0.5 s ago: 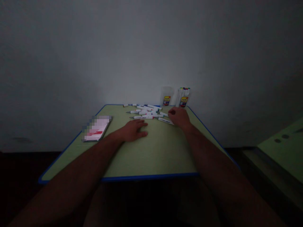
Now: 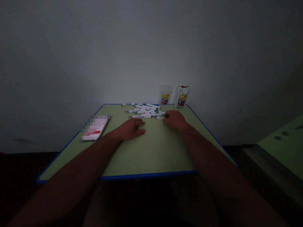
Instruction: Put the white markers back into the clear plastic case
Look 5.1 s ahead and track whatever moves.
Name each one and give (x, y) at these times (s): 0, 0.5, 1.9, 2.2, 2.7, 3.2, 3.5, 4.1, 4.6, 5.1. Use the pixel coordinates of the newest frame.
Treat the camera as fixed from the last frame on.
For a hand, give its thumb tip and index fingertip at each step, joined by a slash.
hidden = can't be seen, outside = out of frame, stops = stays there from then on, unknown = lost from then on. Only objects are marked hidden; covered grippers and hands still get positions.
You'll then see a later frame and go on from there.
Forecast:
white marker with purple ends: (163, 119) (163, 120) (166, 117) (166, 115) (166, 115) (167, 114) stops
left hand: (145, 131)/(145, 123) (145, 131)/(145, 123) (145, 131)/(145, 124) (145, 131)/(145, 124) (145, 130)/(145, 123) (140, 119)/(142, 118) (143, 111)/(146, 111) (137, 115)/(141, 114) (144, 112)/(149, 111) (152, 115)/(157, 113)
right hand: (165, 119)/(164, 117) (166, 121)/(163, 119) (164, 116)/(163, 113) (164, 114)/(164, 113) (164, 114)/(164, 113) (162, 113)/(164, 112) (162, 111)/(164, 110) stops

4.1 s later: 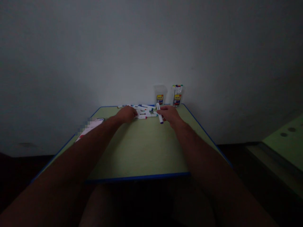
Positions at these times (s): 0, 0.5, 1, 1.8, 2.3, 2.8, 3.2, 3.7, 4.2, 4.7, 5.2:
white marker with purple ends: (160, 113) (160, 113) (160, 113) (159, 114) (159, 114) (159, 114) (159, 116) (158, 116) (158, 118) (155, 120) (153, 121)
white and purple marker cap: hidden hidden hidden hidden hidden hidden hidden (146, 109) (138, 114) (135, 122) (132, 121)
left hand: (132, 117)/(136, 116) (139, 114)/(144, 112) (147, 116)/(152, 114) (145, 116)/(149, 115) (145, 116)/(148, 114) (144, 117)/(150, 114) (144, 117)/(148, 115) (145, 109)/(146, 108) (137, 114)/(140, 113) (133, 121)/(134, 119) (131, 121)/(134, 117)
right hand: (156, 112)/(158, 111) (157, 111)/(158, 110) (157, 111)/(159, 109) (156, 112)/(158, 111) (156, 112)/(157, 111) (156, 112)/(158, 111) (158, 113)/(156, 108) (157, 112)/(157, 111) (155, 115)/(156, 112) (152, 117)/(153, 114) (150, 118)/(151, 115)

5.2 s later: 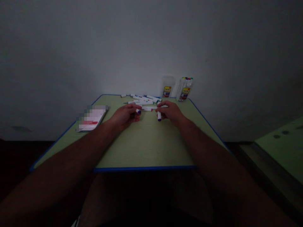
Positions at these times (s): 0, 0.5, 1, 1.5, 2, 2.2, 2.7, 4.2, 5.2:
white marker with purple ends: (159, 113) (159, 113) (159, 113) (159, 113) (159, 114) (159, 113) (159, 111) (155, 113) (152, 109)
right hand: (156, 110)/(158, 107) (156, 109)/(158, 107) (156, 109)/(157, 106) (157, 110)/(157, 106) (156, 111)/(157, 106) (155, 111)/(156, 106) (157, 111)/(158, 109) (155, 114)/(157, 114) (155, 113)/(157, 108)

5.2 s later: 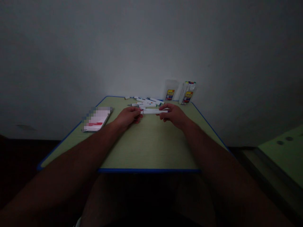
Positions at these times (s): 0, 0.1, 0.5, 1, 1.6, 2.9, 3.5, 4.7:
left hand: (141, 112)/(142, 112) (140, 112)/(142, 111) (140, 112)/(142, 112) (142, 110)/(140, 111) (149, 117)/(148, 111) (142, 116)/(143, 112) (142, 115)/(142, 112) (145, 114)/(144, 112)

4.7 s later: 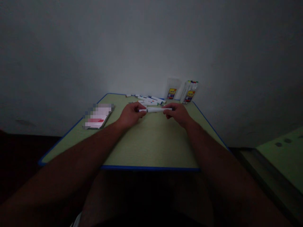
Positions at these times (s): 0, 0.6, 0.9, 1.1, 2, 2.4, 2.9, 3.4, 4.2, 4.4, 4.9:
white marker with purple ends: (156, 110) (155, 112) (155, 112) (155, 112) (157, 113) (154, 110) (150, 111) (150, 111) (157, 108) (165, 106) (162, 109)
white and purple marker cap: (143, 110) (142, 112) (142, 112) (142, 112) (148, 113) (143, 110) (139, 111) (138, 110) (148, 105) (168, 102) (171, 103)
left hand: (146, 113)/(145, 110) (146, 114)/(145, 112) (146, 115)/(145, 113) (146, 114)/(145, 113) (152, 117)/(151, 112) (147, 113)/(146, 109) (141, 113)/(142, 110) (141, 113)/(142, 110) (147, 115)/(146, 106) (147, 114)/(146, 107) (147, 115)/(147, 110)
right hand: (163, 112)/(162, 109) (162, 113)/(161, 111) (162, 114)/(161, 112) (162, 114)/(160, 111) (163, 114)/(160, 112) (162, 112)/(161, 110) (156, 114)/(157, 110) (157, 115)/(158, 110) (160, 112)/(160, 109) stops

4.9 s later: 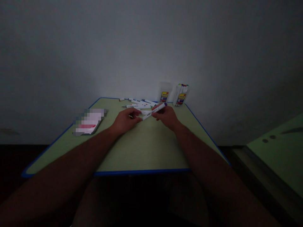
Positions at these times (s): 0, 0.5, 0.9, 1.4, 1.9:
white marker with purple ends: (154, 112) (153, 110) (150, 110) (151, 110) (156, 104)
white and purple marker cap: (163, 106) (164, 105) (162, 105) (163, 104) (168, 98)
right hand: (151, 114)/(153, 111) (153, 111)/(154, 109) (160, 104)/(161, 105) (162, 101)/(164, 102) (169, 97)/(170, 97)

